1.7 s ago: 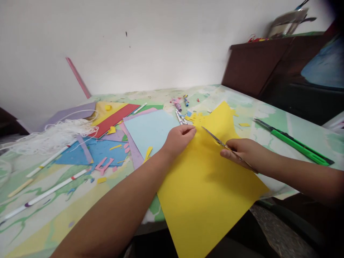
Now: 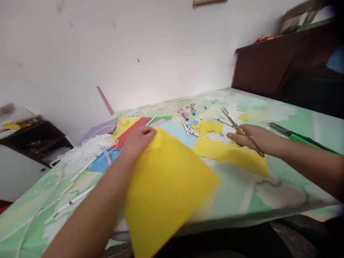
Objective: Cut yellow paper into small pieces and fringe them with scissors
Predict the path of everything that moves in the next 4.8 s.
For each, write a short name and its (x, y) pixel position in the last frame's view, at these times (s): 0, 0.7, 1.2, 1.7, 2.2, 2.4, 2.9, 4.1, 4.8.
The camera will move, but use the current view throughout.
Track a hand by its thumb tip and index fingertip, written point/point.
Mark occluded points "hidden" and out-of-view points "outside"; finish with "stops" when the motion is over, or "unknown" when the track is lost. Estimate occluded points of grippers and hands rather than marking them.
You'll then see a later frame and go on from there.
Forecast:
gold-handled scissors: (238, 129) (231, 124) (215, 118) (217, 120) (227, 112) (223, 116) (231, 115) (226, 121) (214, 137)
large yellow paper sheet: (166, 186) (79, 196) stops
wide yellow paper strip: (231, 154) (219, 131) (195, 135) (176, 139) (184, 130) (190, 140) (170, 113) (194, 158) (193, 135)
left hand: (155, 132)/(156, 135) (178, 139)/(171, 136) (185, 123)/(192, 126) (176, 128)/(175, 127) (174, 131)/(177, 126) (181, 141)/(183, 141) (177, 128)/(176, 127) (202, 148)/(203, 149) (193, 131)/(191, 134)
right hand: (225, 135)/(238, 141) (227, 135)/(235, 133) (199, 126)/(206, 125) (204, 128)/(209, 129) (212, 120)/(209, 128) (207, 128)/(204, 130) (213, 124)/(212, 128) (215, 129)/(216, 129) (206, 144)/(217, 146)

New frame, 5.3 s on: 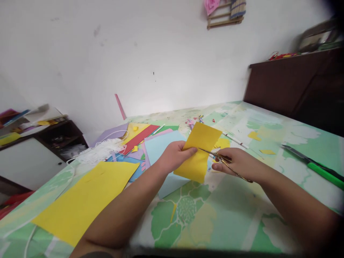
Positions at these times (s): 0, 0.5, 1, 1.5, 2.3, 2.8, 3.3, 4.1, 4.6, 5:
gold-handled scissors: (218, 157) (219, 158) (220, 159) (223, 153) (228, 144) (212, 162) (213, 165) stops
wide yellow paper strip: (198, 152) (195, 165) (196, 165) (190, 173) (195, 149) (182, 141) (187, 149) (193, 149) stops
left hand: (198, 148)/(196, 152) (198, 148)/(198, 154) (198, 150)/(196, 155) (195, 163)/(194, 167) (199, 150)/(200, 148) (183, 142)/(187, 141) (188, 149)/(189, 149) (188, 148)/(189, 148) (188, 148)/(188, 149) (188, 149)/(189, 151)

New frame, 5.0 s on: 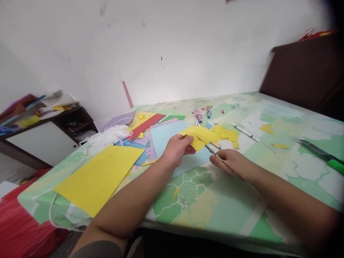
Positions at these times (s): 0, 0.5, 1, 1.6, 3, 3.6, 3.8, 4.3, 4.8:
gold-handled scissors: (216, 156) (215, 155) (214, 156) (215, 155) (235, 134) (234, 137) (225, 143) (218, 149) (217, 151)
wide yellow paper strip: (201, 135) (204, 137) (204, 136) (205, 135) (159, 149) stops
small yellow paper piece: hidden hidden hidden (201, 148) (201, 148) (212, 151) (205, 147) (197, 148) (194, 147)
left hand: (194, 137)/(195, 139) (199, 141)/(202, 143) (198, 139)/(199, 141) (199, 140)/(201, 141) (198, 140)/(199, 143) (213, 150)/(213, 150) (206, 144)/(207, 148) (199, 148)/(195, 141) (197, 140)/(196, 141)
right hand: (207, 159)/(223, 166) (206, 159)/(221, 168) (206, 160)/(219, 168) (208, 159)/(221, 167) (224, 138)/(220, 147) (214, 147)/(219, 149) (212, 149)/(217, 153) (210, 155)/(223, 157) (210, 158)/(220, 160)

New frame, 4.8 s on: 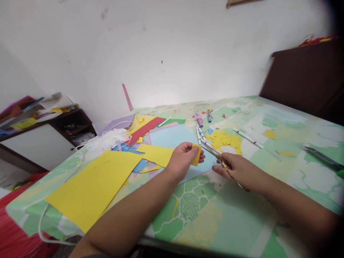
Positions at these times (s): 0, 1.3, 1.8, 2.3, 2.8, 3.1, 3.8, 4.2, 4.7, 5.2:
small yellow paper piece: (196, 155) (199, 164) (201, 164) (203, 164) (202, 162) stops
left hand: (199, 148)/(198, 149) (207, 160)/(208, 163) (208, 158)/(206, 166) (209, 156)/(208, 162) (208, 156)/(208, 162) (205, 154)/(207, 159) (208, 154)/(206, 162) stops
right hand: (212, 166)/(223, 168) (209, 174)/(222, 175) (211, 173)/(226, 175) (212, 171)/(230, 172) (212, 171)/(231, 172) (212, 173)/(229, 173) (211, 172)/(229, 174) (212, 171)/(230, 173) (211, 172)/(228, 173) (212, 173)/(231, 173)

